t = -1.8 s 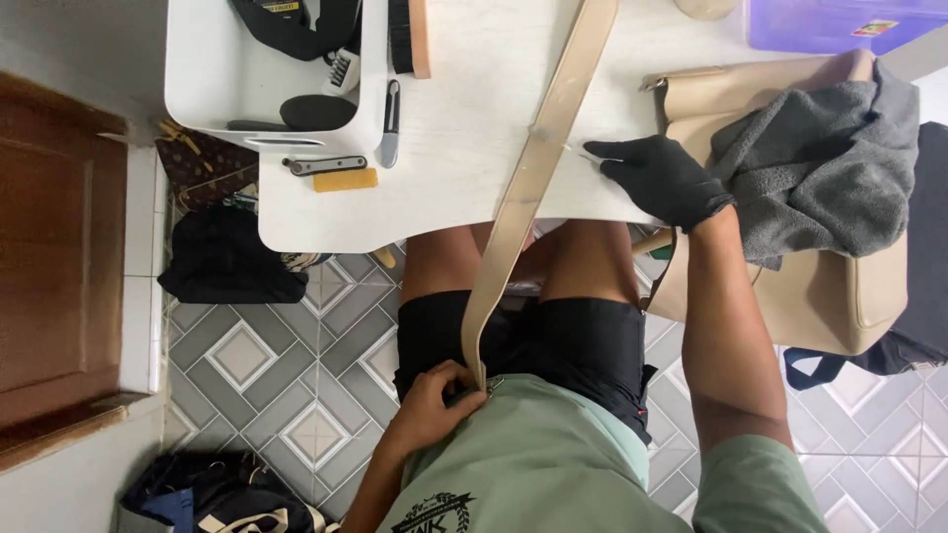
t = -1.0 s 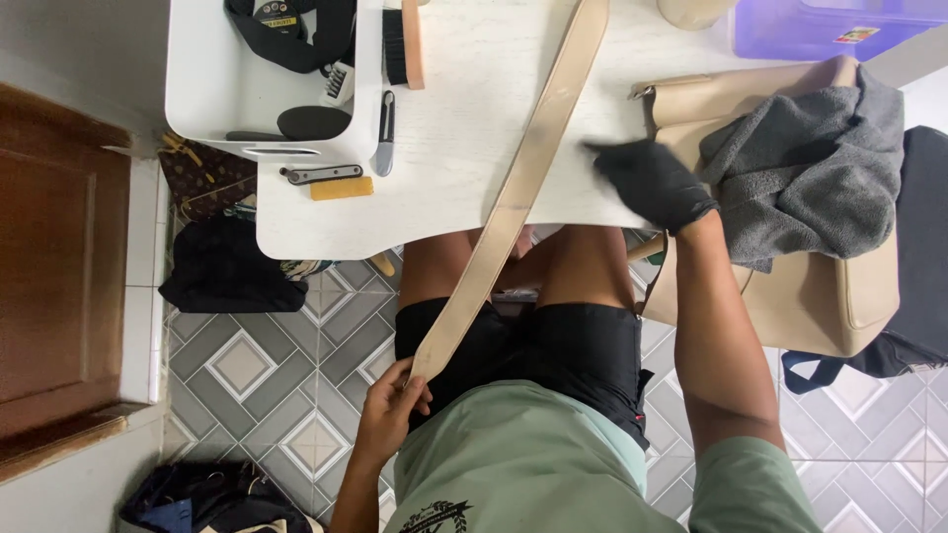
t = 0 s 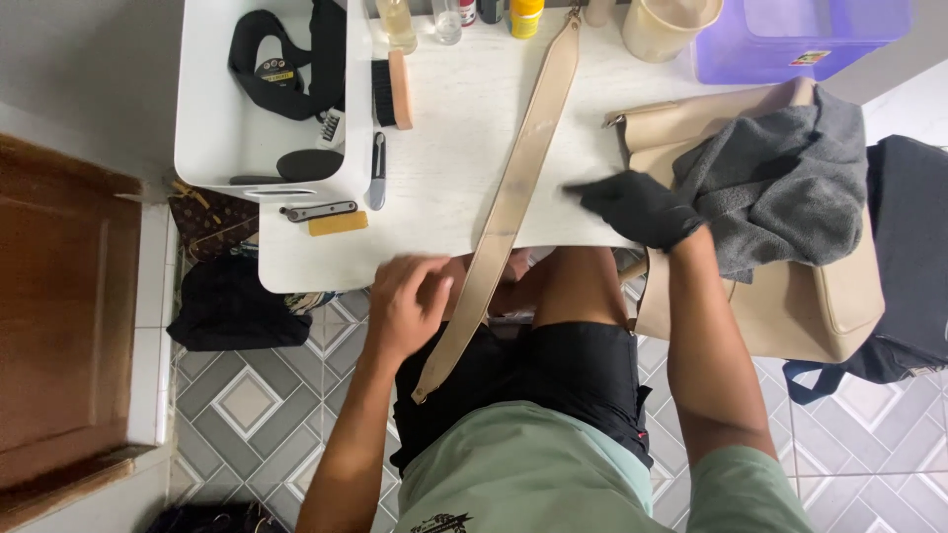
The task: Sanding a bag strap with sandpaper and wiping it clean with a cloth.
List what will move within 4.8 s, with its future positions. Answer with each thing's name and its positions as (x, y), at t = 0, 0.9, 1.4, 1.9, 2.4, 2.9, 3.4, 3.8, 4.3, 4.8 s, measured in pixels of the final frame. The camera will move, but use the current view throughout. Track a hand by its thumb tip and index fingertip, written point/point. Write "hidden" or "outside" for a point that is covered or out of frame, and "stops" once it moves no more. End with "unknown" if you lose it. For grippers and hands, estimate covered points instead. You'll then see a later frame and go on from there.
small clear toothbrush: (554, 190) (543, 165) (573, 138) (578, 137) (548, 167) (556, 191) (577, 159) (550, 192) (578, 153) (554, 182)
left hand: (452, 278)/(450, 260) (488, 237)/(480, 213) stops
right hand: (578, 203)/(576, 196) (567, 173)/(558, 168) (595, 164)/(587, 151) (599, 165)/(588, 154) (570, 184)/(562, 172) (577, 208)/(569, 198) (597, 181)/(590, 167) (571, 209)/(566, 202) (606, 180)/(592, 156) (577, 196)/(571, 187)

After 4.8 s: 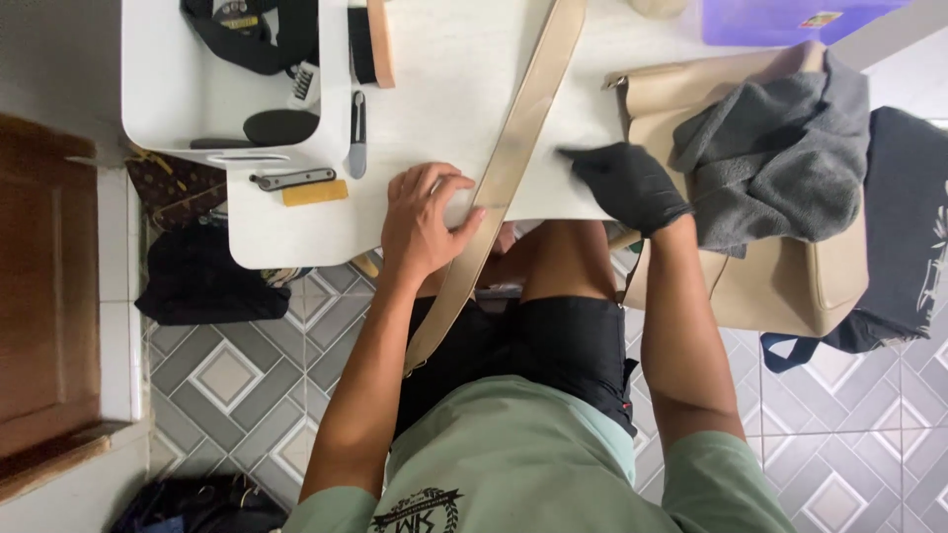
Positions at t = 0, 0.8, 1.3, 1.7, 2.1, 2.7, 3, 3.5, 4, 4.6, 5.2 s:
beige leather bag strap: (501, 178) (496, 177) (501, 174) (506, 172) (504, 173) (506, 173) (505, 172) (496, 180) (458, 234) stops
small clear toothbrush: (548, 150) (545, 159) (579, 116) (539, 185) (565, 135) (557, 135) (559, 107) (544, 153) (545, 156) (573, 129) (576, 116)
left hand: (479, 211)/(468, 188) (478, 212)/(469, 186) (478, 209)/(467, 186) (480, 209)/(470, 187) (479, 210)/(469, 186) (477, 209)/(468, 186) (479, 208)/(470, 186) (479, 211)/(469, 187) (471, 218)/(471, 171) (618, 515)/outside (676, 471)/outside
right hand: (572, 164)/(565, 155) (564, 175)/(553, 168) (594, 146)/(588, 135) (557, 193)/(546, 185) (586, 168)/(577, 158) (572, 154)/(562, 147) (581, 130)/(573, 122) (567, 168)/(560, 159) (569, 167)/(556, 154) (594, 157)/(577, 139) (602, 144)/(587, 118)

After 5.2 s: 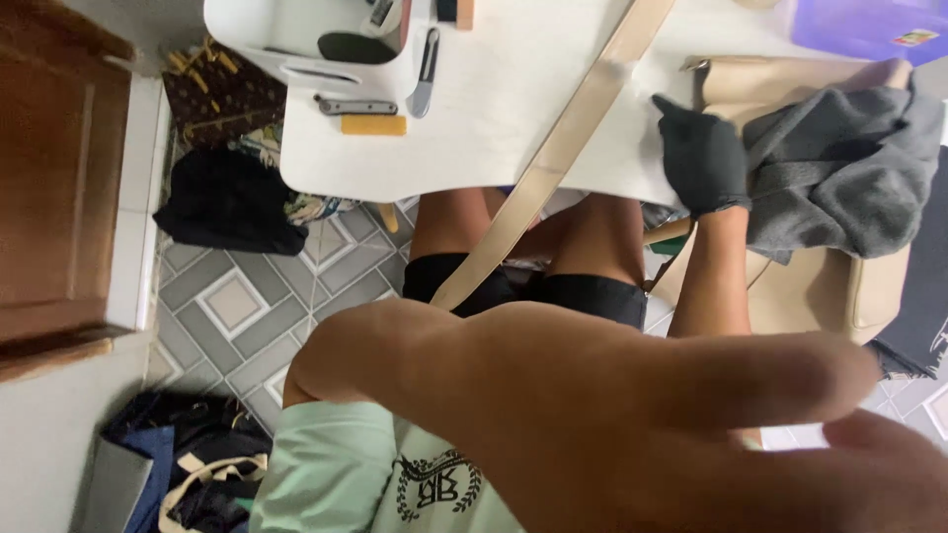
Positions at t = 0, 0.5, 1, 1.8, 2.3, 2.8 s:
beige leather bag strap: (552, 163) (566, 147) (557, 150) stops
small clear toothbrush: (646, 92) (620, 120) (607, 140) (655, 100) outside outside
left hand: (785, 400)/(812, 474) (522, 214)/(509, 191) (499, 235)/(490, 222) (491, 235)/(489, 230) stops
right hand: (666, 125)/(656, 96) (640, 137)/(631, 130) (628, 161)/(618, 146) (671, 135)/(673, 107) (820, 38)/outside (788, 116)/(838, 96)

